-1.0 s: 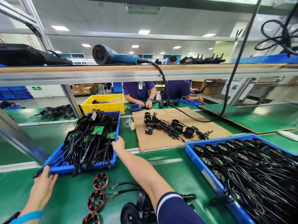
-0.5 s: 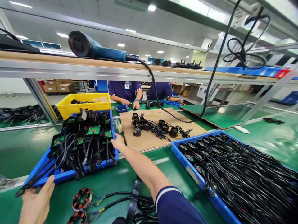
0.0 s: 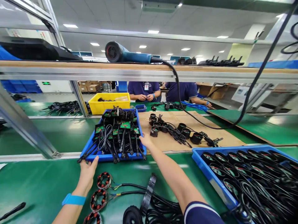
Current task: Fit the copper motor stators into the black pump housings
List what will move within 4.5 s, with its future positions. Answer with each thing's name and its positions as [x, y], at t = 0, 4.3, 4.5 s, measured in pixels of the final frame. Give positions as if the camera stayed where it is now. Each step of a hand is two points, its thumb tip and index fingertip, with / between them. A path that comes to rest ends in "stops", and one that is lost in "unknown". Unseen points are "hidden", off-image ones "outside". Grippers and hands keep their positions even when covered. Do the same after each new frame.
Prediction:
blue tray of circuit boards with cables: [115, 135] [128, 147] [128, 147]
left hand: [98, 155]/[89, 152] [35, 173]/[38, 177] outside
right hand: [137, 133]/[138, 134] outside [79, 190]/[88, 182]

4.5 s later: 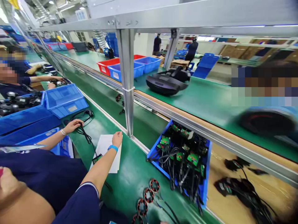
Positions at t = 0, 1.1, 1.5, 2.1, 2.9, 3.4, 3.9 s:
black cable bundle with pump housings and copper stators: [122, 103] [126, 105] [125, 103] [137, 109] [162, 134] [154, 136] [154, 176]
left hand: [114, 131]/[112, 131] [132, 111]/[131, 110] [131, 110]/[130, 108] [129, 130]/[132, 132] [154, 132]/[154, 129] [151, 136]/[151, 132] [138, 163]/[140, 153]

